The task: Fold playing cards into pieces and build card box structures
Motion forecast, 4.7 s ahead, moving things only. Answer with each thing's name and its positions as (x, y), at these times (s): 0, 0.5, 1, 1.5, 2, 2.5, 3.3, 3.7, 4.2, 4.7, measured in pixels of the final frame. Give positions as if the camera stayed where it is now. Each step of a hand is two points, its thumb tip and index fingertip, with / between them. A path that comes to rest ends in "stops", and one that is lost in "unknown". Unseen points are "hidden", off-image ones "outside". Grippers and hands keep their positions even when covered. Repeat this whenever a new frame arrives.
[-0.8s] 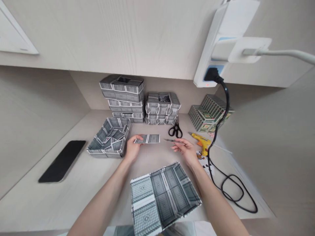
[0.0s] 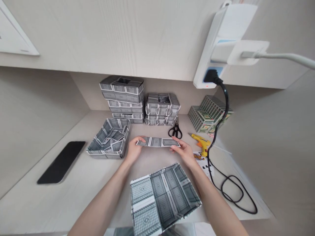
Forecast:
folded gray-patterned card piece: (150, 142) (150, 142) (151, 147) (151, 147) (153, 148) (155, 148) (159, 142) (162, 146) (158, 144) (154, 141)
red hearts playing card: (171, 142) (172, 144) (173, 147) (171, 148) (170, 148) (171, 148) (173, 135) (175, 137) (168, 132) (161, 127)
black queen playing card: hidden hidden hidden hidden (198, 157) (198, 157) (198, 157) (196, 156) (193, 155) (190, 154)
left hand: (142, 146)/(144, 143) (145, 144)/(146, 143) (151, 148)/(151, 145) (152, 147)/(152, 145) (155, 148)/(154, 147) (157, 148)/(155, 147) (158, 145)/(157, 143) (159, 148)/(159, 151) (155, 146)/(152, 136) (151, 141)/(151, 140)
right hand: (172, 147)/(172, 137) (172, 147)/(173, 139) (175, 147)/(179, 156) (173, 147)/(173, 153) (171, 148)/(172, 156) (171, 148)/(173, 154) (176, 143)/(174, 142) (176, 143)/(175, 145) unknown

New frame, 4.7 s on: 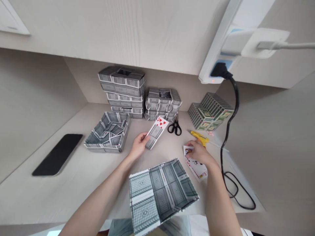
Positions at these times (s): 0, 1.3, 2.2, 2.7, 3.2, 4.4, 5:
folded gray-patterned card piece: (154, 136) (152, 136) (150, 134) (152, 135) (153, 138) (158, 141) (162, 137)
red hearts playing card: (161, 123) (138, 129) (134, 128) (135, 129) (137, 130) (142, 134) (145, 132)
black queen playing card: (189, 151) (174, 133) (170, 143) (170, 144) (171, 146) (173, 146) (177, 139)
left hand: (151, 137)/(151, 136) (151, 138)/(150, 134) (151, 138)/(148, 134) (152, 139)/(150, 135) (154, 142)/(153, 138) (160, 145)/(159, 141) (153, 138)/(154, 135)
right hand: (187, 155)/(187, 147) (180, 139)/(179, 141) (170, 146)/(169, 145) (171, 148)/(170, 148) (172, 146)/(173, 152) (170, 146)/(170, 149) (173, 143)/(174, 143)

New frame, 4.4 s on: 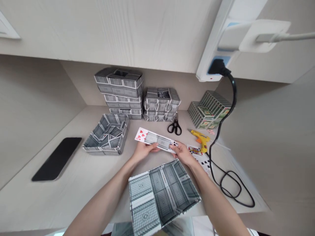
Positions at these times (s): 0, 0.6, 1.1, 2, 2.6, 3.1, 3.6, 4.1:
folded gray-patterned card piece: (158, 141) (161, 137) (171, 140) (171, 140) (171, 139) (171, 140) stops
red hearts playing card: (141, 135) (144, 133) (153, 140) (155, 142) (156, 141) (161, 147) (159, 144) (157, 143)
black queen playing card: (173, 146) (177, 138) (188, 139) (188, 138) (187, 136) (184, 138) (185, 141) (184, 142)
left hand: (159, 145)/(158, 141) (153, 138)/(153, 135) (157, 141)/(158, 141) (159, 143)/(158, 146) (155, 139)/(159, 143) (162, 145)/(162, 145) (160, 141)/(159, 147) (158, 141)/(156, 147)
right hand: (170, 146)/(170, 149) (173, 143)/(174, 143) (171, 142)/(170, 141) (168, 144)/(167, 142) (169, 142)/(168, 141) (164, 145)/(163, 143) (164, 144)/(163, 143) (164, 145)/(162, 148)

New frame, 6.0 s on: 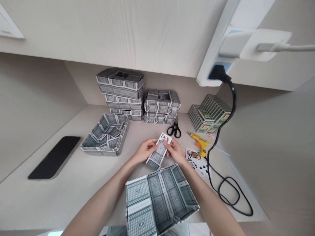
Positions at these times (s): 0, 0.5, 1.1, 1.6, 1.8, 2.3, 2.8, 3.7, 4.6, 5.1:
red hearts playing card: (153, 164) (157, 163) (158, 163) (157, 162) (160, 163) (160, 164) (159, 159) (155, 159) (158, 163) hidden
black queen playing card: (165, 139) (162, 137) (160, 136) (159, 139) (159, 139) (158, 138) (157, 141) hidden hidden hidden
left hand: (160, 147)/(160, 141) (158, 142)/(159, 139) (157, 141)/(155, 139) (155, 141)/(153, 140) (156, 142)/(154, 142) (157, 142)/(154, 142) (153, 141)/(156, 141) (156, 139)/(157, 142) (157, 139)/(155, 147) (156, 139)/(153, 148)

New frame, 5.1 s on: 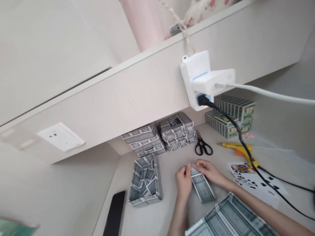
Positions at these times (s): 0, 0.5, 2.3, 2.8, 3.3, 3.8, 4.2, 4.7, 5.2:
folded gray-patterned card piece: (202, 186) (208, 170) (222, 162) (197, 173) (198, 173) (205, 174) (206, 178) (204, 176) (202, 176)
partly covered gray playing-card box: (231, 222) (231, 222) (216, 218) (215, 228) stops
left hand: (190, 166)/(193, 176) (188, 164)/(194, 168) (191, 198)/(183, 179) (200, 190)/(189, 161) (190, 188)/(182, 163) (190, 184)/(187, 170) (191, 184)/(188, 171) (191, 184)/(189, 173) (188, 187)/(192, 178)
right hand: (195, 167)/(199, 170) (204, 154)/(202, 156) (219, 149)/(211, 146) (202, 198)/(192, 175) (219, 185)/(204, 161) (232, 190)/(221, 165) (230, 194)/(220, 172) (228, 189)/(217, 168) (224, 188)/(215, 168)

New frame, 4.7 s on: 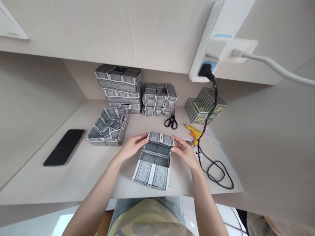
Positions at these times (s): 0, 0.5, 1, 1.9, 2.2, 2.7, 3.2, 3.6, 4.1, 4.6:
left hand: (148, 140)/(150, 134) (146, 141)/(152, 138) (145, 144)/(148, 138) (146, 141)/(148, 140) (145, 142)/(147, 140) (147, 136)/(147, 133) (147, 134)/(147, 134) (147, 133)/(148, 132) (148, 132)/(152, 133) (145, 135)/(150, 133)
right hand: (172, 150)/(172, 137) (170, 149)/(171, 137) (170, 149)/(171, 136) (172, 142)/(170, 137) (172, 143)/(170, 137) (171, 142)/(170, 137) (171, 141)/(170, 137) (171, 141)/(169, 135) (170, 137)/(165, 136) unknown

